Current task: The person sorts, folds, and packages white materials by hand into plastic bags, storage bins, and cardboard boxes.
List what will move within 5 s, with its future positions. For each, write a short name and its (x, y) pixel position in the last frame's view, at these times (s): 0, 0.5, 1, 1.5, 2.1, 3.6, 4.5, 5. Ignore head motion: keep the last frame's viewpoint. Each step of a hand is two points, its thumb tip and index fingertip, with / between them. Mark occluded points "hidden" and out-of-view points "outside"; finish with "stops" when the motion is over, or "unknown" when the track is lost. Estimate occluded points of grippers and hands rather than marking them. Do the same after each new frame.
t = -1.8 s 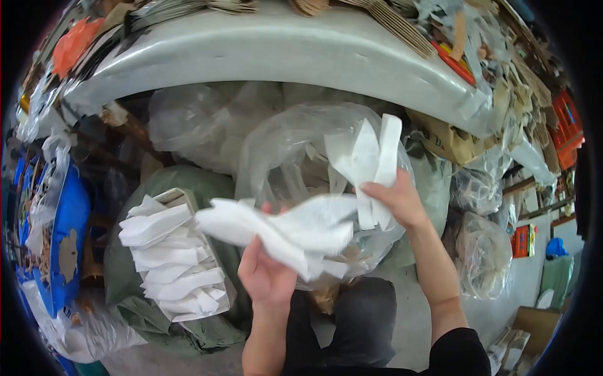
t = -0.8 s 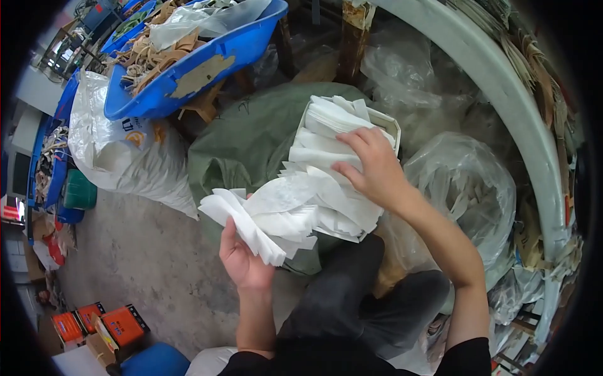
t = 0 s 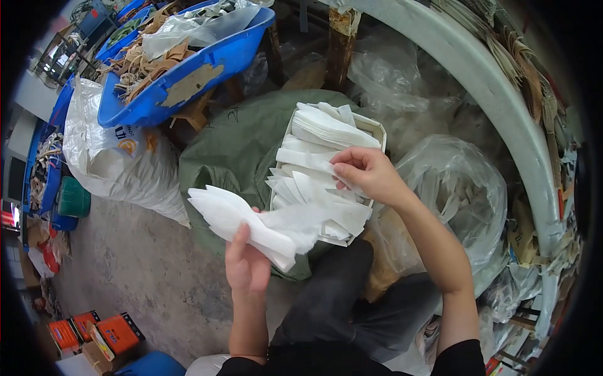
bunch of white leaf-shaped cutouts: (247, 226) (288, 224) (297, 230) (288, 226) (315, 180) (336, 188) stops
thin stack of white cutouts: hidden hidden (319, 191) (317, 163) hidden hidden hidden hidden
handful of pointed white cutouts: hidden hidden hidden hidden hidden (447, 190) (470, 154) (464, 165)
left hand: (244, 227)/(248, 208) (290, 232)/(289, 211) (287, 235)/(289, 216) (275, 229)/(275, 210) (306, 191)/(278, 170) (452, 184)/(448, 186) (469, 165)/(465, 168) (464, 176)/(462, 178)
right hand: (340, 170)/(337, 172) (353, 195)/(351, 176) (338, 225)/(335, 189) (337, 182)/(333, 154) (334, 169)/(327, 153) (459, 187)/(462, 183) (499, 130)/(490, 116) (503, 127)/(494, 112)

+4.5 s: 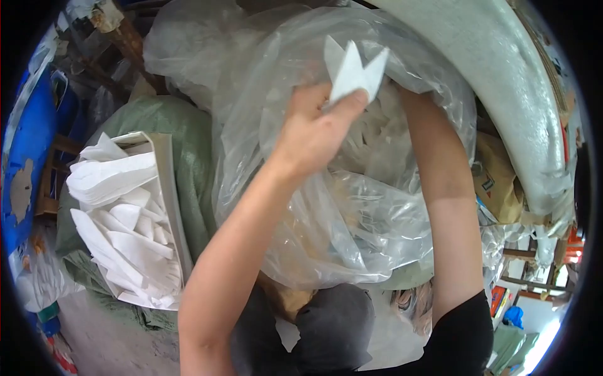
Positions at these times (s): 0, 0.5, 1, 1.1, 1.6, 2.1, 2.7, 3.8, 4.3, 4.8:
handful of pointed white cutouts: (352, 75) (337, 102) (328, 148) (327, 154) (327, 181) (330, 213) (320, 217) outside (81, 297) (94, 291)
large bundle of white cutouts: hidden hidden hidden hidden (405, 200) (380, 239) (371, 240) (334, 345) (68, 193) (60, 195)
left hand: (356, 98)/(353, 107) (343, 126)/(346, 131) (341, 166)/(346, 152) (338, 167)/(343, 153) (324, 198)/(330, 183) (358, 212)/(354, 195) (343, 243)/(340, 212) outside/(268, 365) (73, 298)/(82, 277) (88, 299)/(96, 283)
right hand: (413, 29)/(392, 16) (419, 24)/(396, 9) (422, 32)/(396, 14) (434, 36)/(406, 15) (406, 184)/(402, 169) (371, 267)/(400, 206) (370, 261)/(405, 208) outside/(359, 285) (76, 217)/(78, 137) (78, 241)/(57, 155)

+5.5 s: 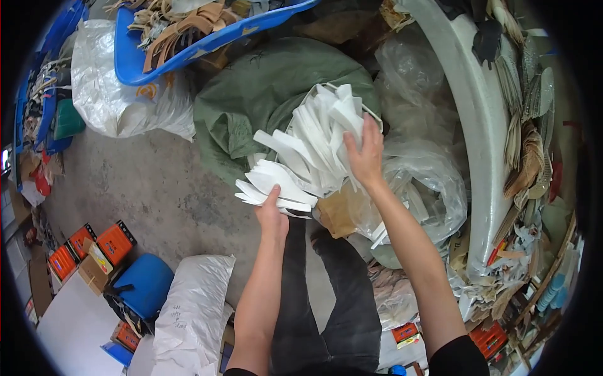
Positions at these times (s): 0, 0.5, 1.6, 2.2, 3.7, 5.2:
handful of pointed white cutouts: (276, 186) (286, 192) (251, 133) (286, 203) (311, 154) (331, 140)
white leaf-shaped cutout: (381, 233) (381, 233) (381, 233) (381, 233) (381, 233) (395, 230)
left hand: (278, 190)/(266, 182) (288, 197)/(284, 181) (261, 144)/(253, 139) (292, 205)/(284, 191) (325, 152)/(317, 140) (397, 231)/(398, 225)
right hand: (346, 137)/(361, 118) (314, 197)/(320, 171) (307, 180)/(303, 166) (306, 177)/(307, 165) (377, 230)/(382, 218) (406, 217)/(401, 214)

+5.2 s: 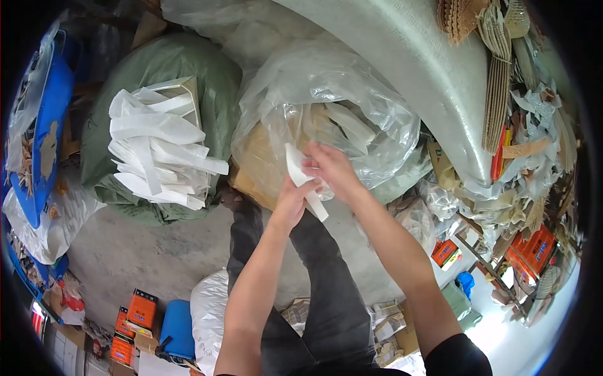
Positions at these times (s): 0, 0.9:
white leaf-shaped cutout: (303, 179) (309, 165)
small stack of white strips: (351, 127) (351, 145)
left hand: (310, 177)/(313, 166) (312, 163)/(312, 157)
right hand: (310, 151)/(308, 148) (353, 165)/(354, 146)

